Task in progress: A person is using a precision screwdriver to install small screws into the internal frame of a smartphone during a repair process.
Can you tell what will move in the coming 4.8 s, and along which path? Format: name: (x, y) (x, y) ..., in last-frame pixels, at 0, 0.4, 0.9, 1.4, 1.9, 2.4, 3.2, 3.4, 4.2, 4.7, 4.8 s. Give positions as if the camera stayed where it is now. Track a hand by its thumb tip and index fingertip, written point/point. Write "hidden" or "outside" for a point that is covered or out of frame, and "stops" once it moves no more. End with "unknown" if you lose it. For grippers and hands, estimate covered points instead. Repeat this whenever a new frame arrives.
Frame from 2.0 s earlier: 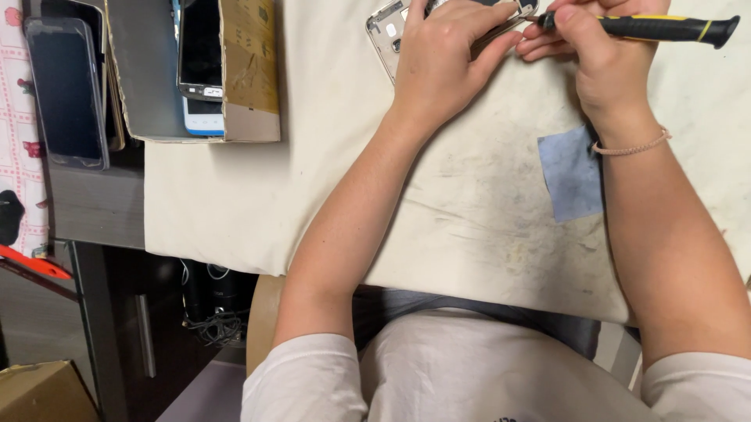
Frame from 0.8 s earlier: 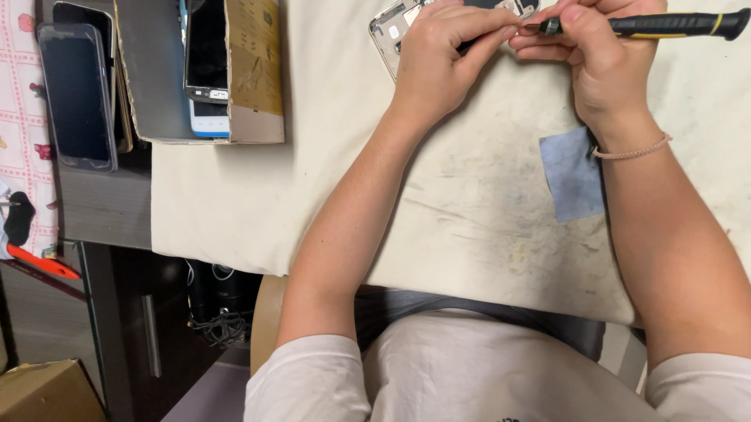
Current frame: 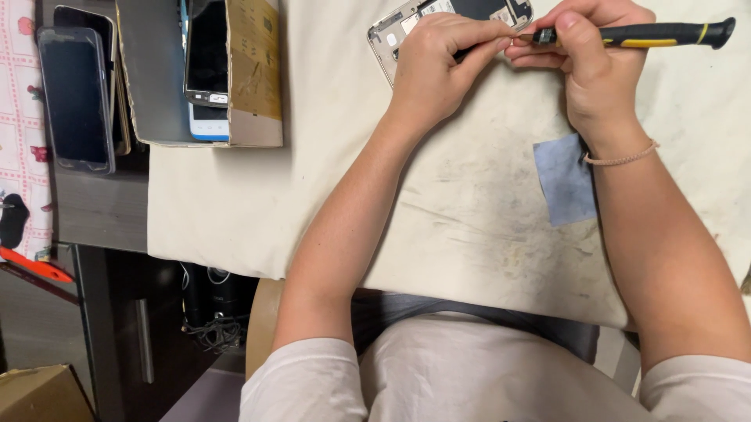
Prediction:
black and yellow precision screwdriver: (634, 35) (627, 37) (627, 35) (643, 8) (542, 9) (534, 13) outside outside outside outside outside
left hand: (508, 39)/(519, 33) (507, 42)/(516, 38) (507, 47)/(511, 45) (508, 46)/outside (506, 53)/outside (499, 48)/(495, 38) outside outside outside outside outside
right hand: (557, 8)/(531, 27) (557, 1)/(533, 30) (535, 14)/(530, 33) (561, 13)/(541, 33) outside/(541, 14) outside/(538, 25) (545, 20)/(554, 14) (534, 6)/outside (527, 14)/(540, 12) (521, 20)/(538, 27) (521, 22)/outside

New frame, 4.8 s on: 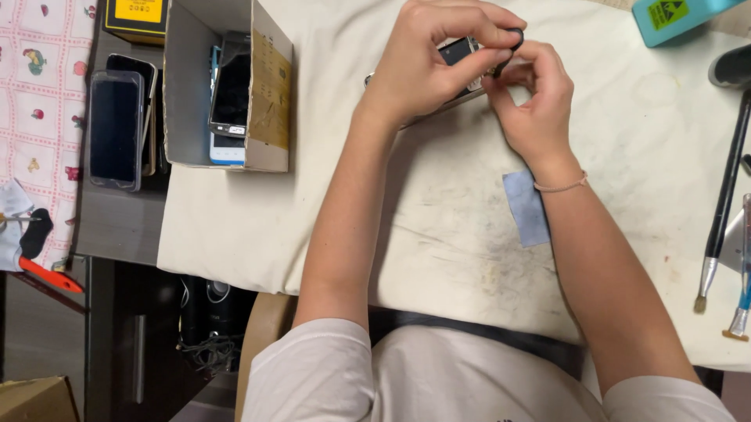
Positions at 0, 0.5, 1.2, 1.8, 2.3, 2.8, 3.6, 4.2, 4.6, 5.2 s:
black and yellow precision screwdriver: (508, 49) (528, 45) (584, 45) (570, 51) (535, 63) (498, 77) (498, 84) (499, 87) (503, 89) (508, 84)
left hand: (500, 47)/(509, 48) (523, 58)/(531, 50) (351, 299)/(348, 319) (351, 292)/(347, 309) (358, 295)/(355, 309) (360, 301)/(345, 313) (391, 316)/(386, 324) (411, 119)/(410, 100) (425, 115)/(424, 105) (432, 109)/(434, 99)
right hand: (490, 74)/(512, 47) (502, 70)/(508, 72) (554, 30)/(550, 68) (553, 31)/(556, 64) (555, 37)/(563, 64) (460, 86)/(449, 85) (463, 97)/(449, 95) (459, 97)/(451, 98) (461, 95)/(453, 94) (465, 94)/(457, 93)

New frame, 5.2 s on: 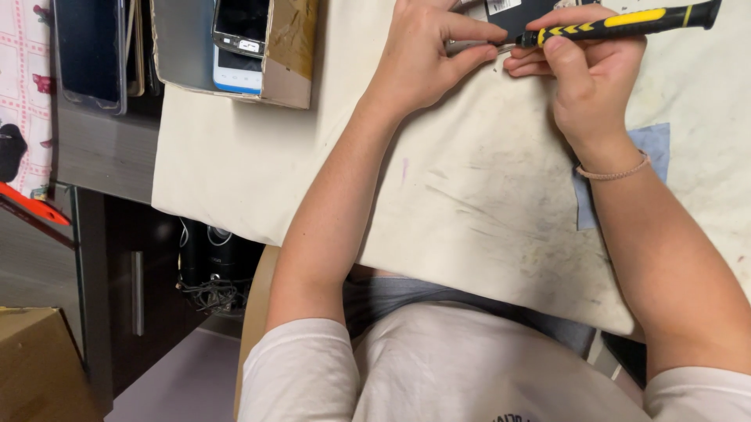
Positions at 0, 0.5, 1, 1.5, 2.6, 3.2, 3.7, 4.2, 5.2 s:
black and yellow precision screwdriver: (613, 23) (599, 28) (589, 29) (606, 29) (605, 29) (593, 26) (588, 26) (547, 20) hidden
opened smartphone with exposed frame: (514, 14) (518, 21) (512, 25) (510, 30) (516, 27) (515, 27) (514, 30) (530, 6) (530, 6)
left hand: (500, 48)/(505, 35) (472, 61)/(503, 20) (471, 62)/(501, 13) (461, 76)/(501, 24) (503, 54)/(505, 55) (503, 58)/(499, 62) (496, 85)/(493, 24) (534, 48)/(534, 17) (536, 16)/(577, 4)
right hand: (549, 32)/(536, 29) (541, 43)/(526, 48) (544, 43)/(528, 48) (549, 34)/(531, 38) (562, 35)/(541, 38) (545, 27)/(536, 39) (541, 27)/(535, 47) (511, 39)/(526, 53) (509, 46)/(509, 11)

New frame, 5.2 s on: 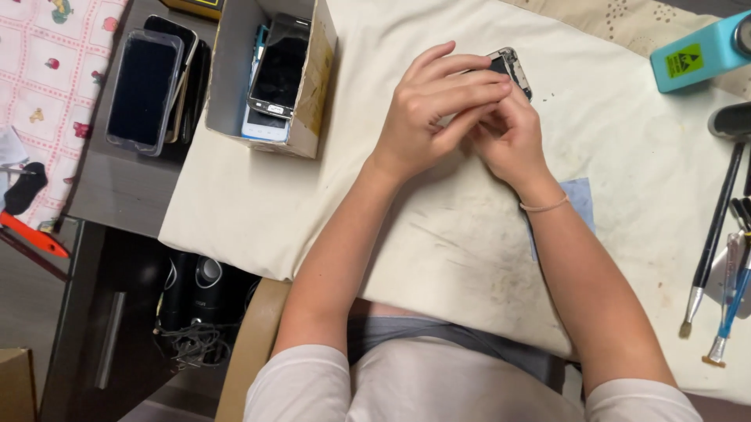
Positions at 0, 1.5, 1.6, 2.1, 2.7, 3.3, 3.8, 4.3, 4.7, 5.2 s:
black and yellow precision screwdriver: hidden hidden hidden hidden (625, 112) (630, 96) (629, 97) (610, 102) (506, 94) (500, 90)
left hand: (485, 98)/(509, 92) (490, 101)/(505, 97) (490, 102)/(504, 99) (492, 102)/(505, 98) (471, 92)/(472, 68) (423, 51)/(408, 79) (416, 52)/(400, 80) (410, 51)/(377, 76) (405, 56)/(377, 75) (405, 58)/(379, 74)
right hand: (469, 120)/(468, 96) (477, 118)/(474, 111) (474, 124)/(477, 111) (472, 123)/(475, 96) (596, 77)/(608, 85) (586, 91)/(578, 96) (590, 84)/(593, 93) (563, 97)/(559, 98) (465, 102)/(458, 102) (461, 100)/(453, 100)

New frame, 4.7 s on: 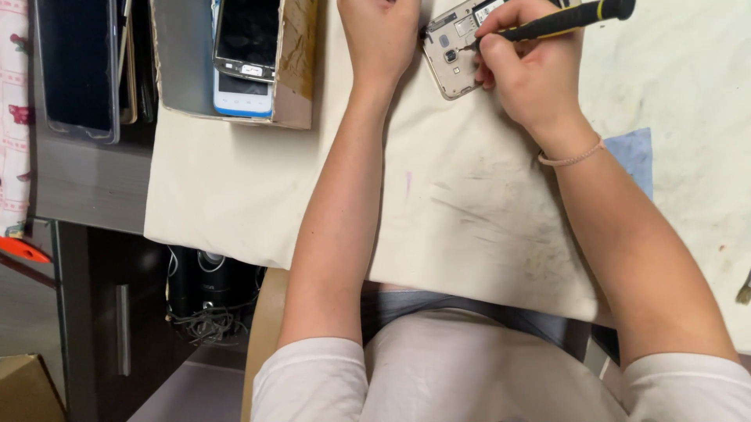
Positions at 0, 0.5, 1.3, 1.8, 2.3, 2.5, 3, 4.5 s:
black and yellow precision screwdriver: (552, 23) (542, 18) (501, 57) (492, 60) (489, 56) (490, 60) (493, 66) (725, 6)
left hand: outside/(377, 9) outside/(380, 8) (515, 16)/outside (506, 20)/(543, 5) (508, 23)/(536, 3) (498, 15)/outside (505, 21)/(535, 1) (448, 109)/outside
right hand: (494, 38)/(485, 39) (488, 36)/(478, 36) (473, 30)/(468, 3) (467, 36)/(461, 19) (462, 40)/(461, 16) (461, 40)/(460, 17) (466, 44)/(463, 19) outside

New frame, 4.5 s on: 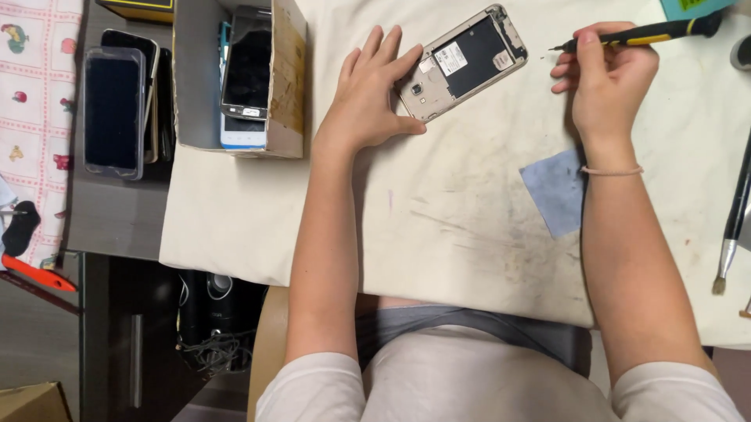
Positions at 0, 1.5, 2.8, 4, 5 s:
black and yellow precision screwdriver: (640, 35) (608, 56) (607, 86) (593, 113) (512, 56)
left hand: (424, 134)/(420, 47) (500, 88)/(498, 85) (497, 81)/(512, 73) (492, 79)/(508, 77) (347, 31)/(349, 66)
right hand: (590, 24)/(585, 34) (553, 55)/(541, 62) (538, 69)/(533, 69) (529, 84)/(540, 79) (460, 67)/(465, 86)

